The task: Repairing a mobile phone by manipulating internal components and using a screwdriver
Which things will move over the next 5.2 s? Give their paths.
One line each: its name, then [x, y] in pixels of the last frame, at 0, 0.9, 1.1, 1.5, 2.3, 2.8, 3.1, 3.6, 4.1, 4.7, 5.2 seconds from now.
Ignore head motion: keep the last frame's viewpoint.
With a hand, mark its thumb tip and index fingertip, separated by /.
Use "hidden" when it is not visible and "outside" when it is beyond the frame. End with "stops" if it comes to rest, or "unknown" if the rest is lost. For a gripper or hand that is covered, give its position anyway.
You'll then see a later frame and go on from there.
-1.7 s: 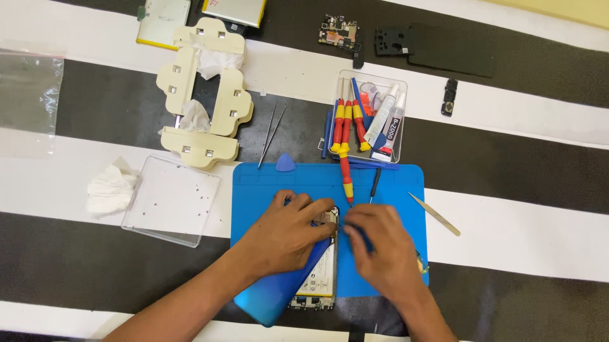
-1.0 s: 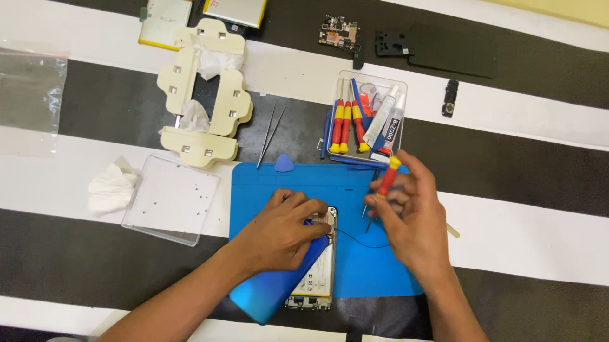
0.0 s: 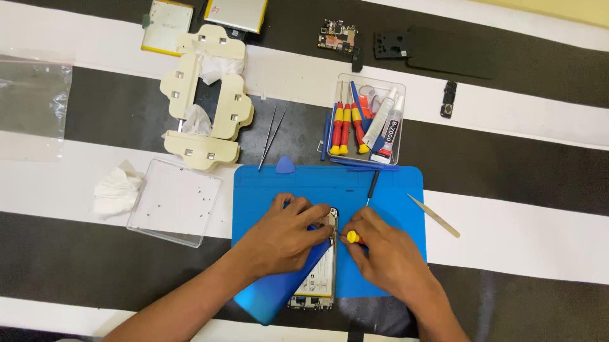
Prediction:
red and yellow screwdriver: [354, 237] [399, 210] [382, 210] [406, 220] [419, 214] [414, 209] [406, 205] [395, 209] [398, 189] [333, 197] [333, 197]
thin black antenna cable: [364, 244] [364, 244] [364, 244] [364, 244] [364, 244] [364, 244] [364, 244] [364, 244] [364, 244] [342, 234] [342, 232]
right hand: [346, 243]/[344, 234] [399, 215]/[408, 194] [373, 225]/[395, 188] [396, 220]/[404, 209] [415, 211]/[429, 179] [393, 215]/[441, 172] [388, 211]/[419, 171] [377, 212]/[416, 183] [378, 198]/[425, 160] [341, 238]/[343, 232] [344, 238]/[348, 238]

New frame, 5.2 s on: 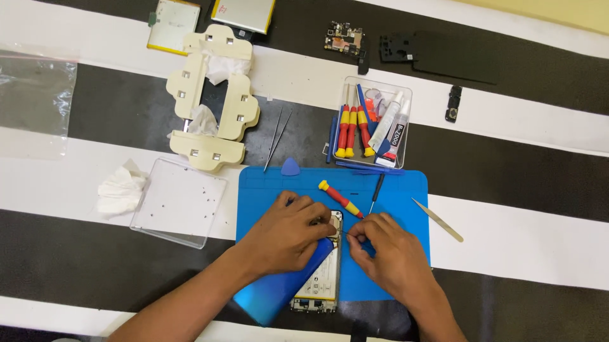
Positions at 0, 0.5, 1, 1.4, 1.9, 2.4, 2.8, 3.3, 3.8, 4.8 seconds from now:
blue phone back cover: [282, 278] [282, 277] [281, 277] [279, 276] [275, 282] [270, 286] [274, 289] [272, 292] [270, 293] [278, 285]
left hand: [318, 233]/[333, 233] [319, 232]/[333, 230] [317, 233]/[331, 232] [310, 228]/[331, 226] [328, 244]/[324, 237] [330, 241]/[326, 232] [337, 252]/[327, 232] [335, 245]/[330, 226] [328, 245]/[337, 228] [319, 240]/[335, 230]

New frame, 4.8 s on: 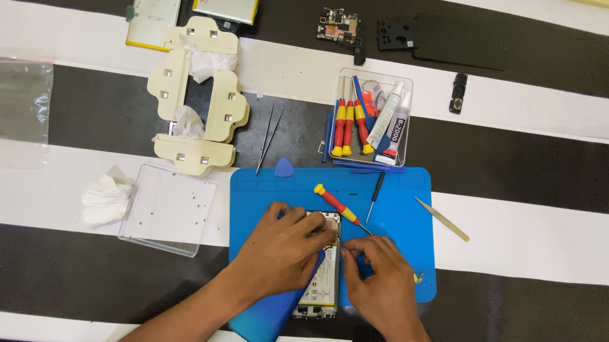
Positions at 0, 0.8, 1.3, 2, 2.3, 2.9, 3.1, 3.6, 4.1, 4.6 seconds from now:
right hand: [345, 251]/[344, 247] [349, 241]/[348, 241] [346, 240]/[344, 232] stops

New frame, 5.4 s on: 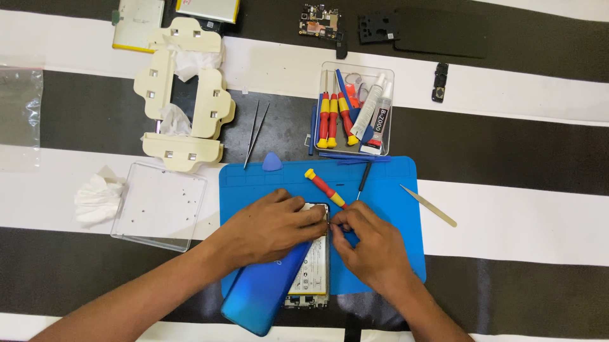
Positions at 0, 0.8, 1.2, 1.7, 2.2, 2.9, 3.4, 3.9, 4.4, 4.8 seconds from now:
red and yellow screwdriver: [326, 189] [326, 189] [328, 191] [367, 202] [360, 205] [361, 209] [359, 214] [351, 222] [368, 214] [375, 175]
left hand: [302, 231]/[324, 223] [301, 231]/[323, 223] [294, 233]/[315, 232] [299, 231]/[322, 224] [301, 229]/[323, 224] [301, 229]/[323, 223] [300, 228]/[323, 224] [301, 228]/[321, 220] [301, 230]/[318, 224] [301, 227]/[317, 225]
right hand: [333, 228]/[333, 223] [333, 228]/[333, 223] [335, 200]/[323, 186] [359, 214]/[387, 169] [351, 213]/[377, 173] [352, 217]/[376, 185] [348, 221]/[372, 194] [343, 229]/[362, 209] [358, 222]/[387, 193] [383, 187]/[418, 148]

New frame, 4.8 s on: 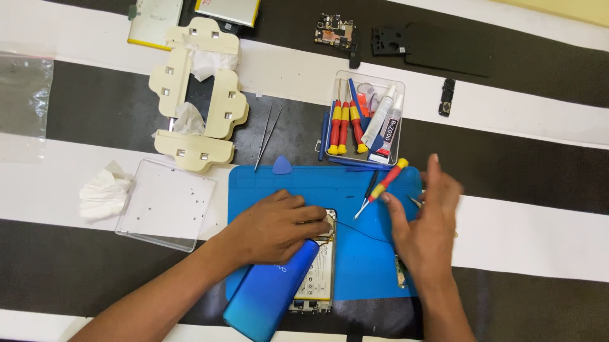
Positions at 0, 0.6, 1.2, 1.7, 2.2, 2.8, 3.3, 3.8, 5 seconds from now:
small black screwdriver: [369, 189] [356, 191] [365, 193] [373, 194] stops
thin black antenna cable: [366, 236] [366, 236] [366, 236] [340, 221] [340, 226] [337, 230] [337, 229] [338, 230] [330, 230]
right hand: [392, 196]/[429, 160] [374, 192]/[375, 184] [374, 196]/[362, 198] [344, 233]/[348, 225] [346, 240]/[345, 234] [340, 238]/[341, 236] [340, 237]/[341, 237] [339, 237]/[341, 236] [339, 242]/[336, 232]

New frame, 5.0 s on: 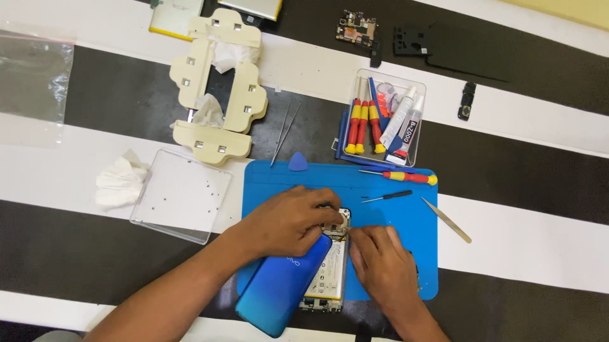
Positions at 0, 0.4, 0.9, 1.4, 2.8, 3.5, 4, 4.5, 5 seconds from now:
right hand: [352, 242]/[350, 232] [352, 242]/[347, 230] [353, 242]/[351, 229] [352, 243]/[349, 229] [353, 242]/[351, 228] [355, 251]/[348, 231] [364, 246]/[353, 229] [365, 243]/[353, 228] [361, 248]/[351, 227]

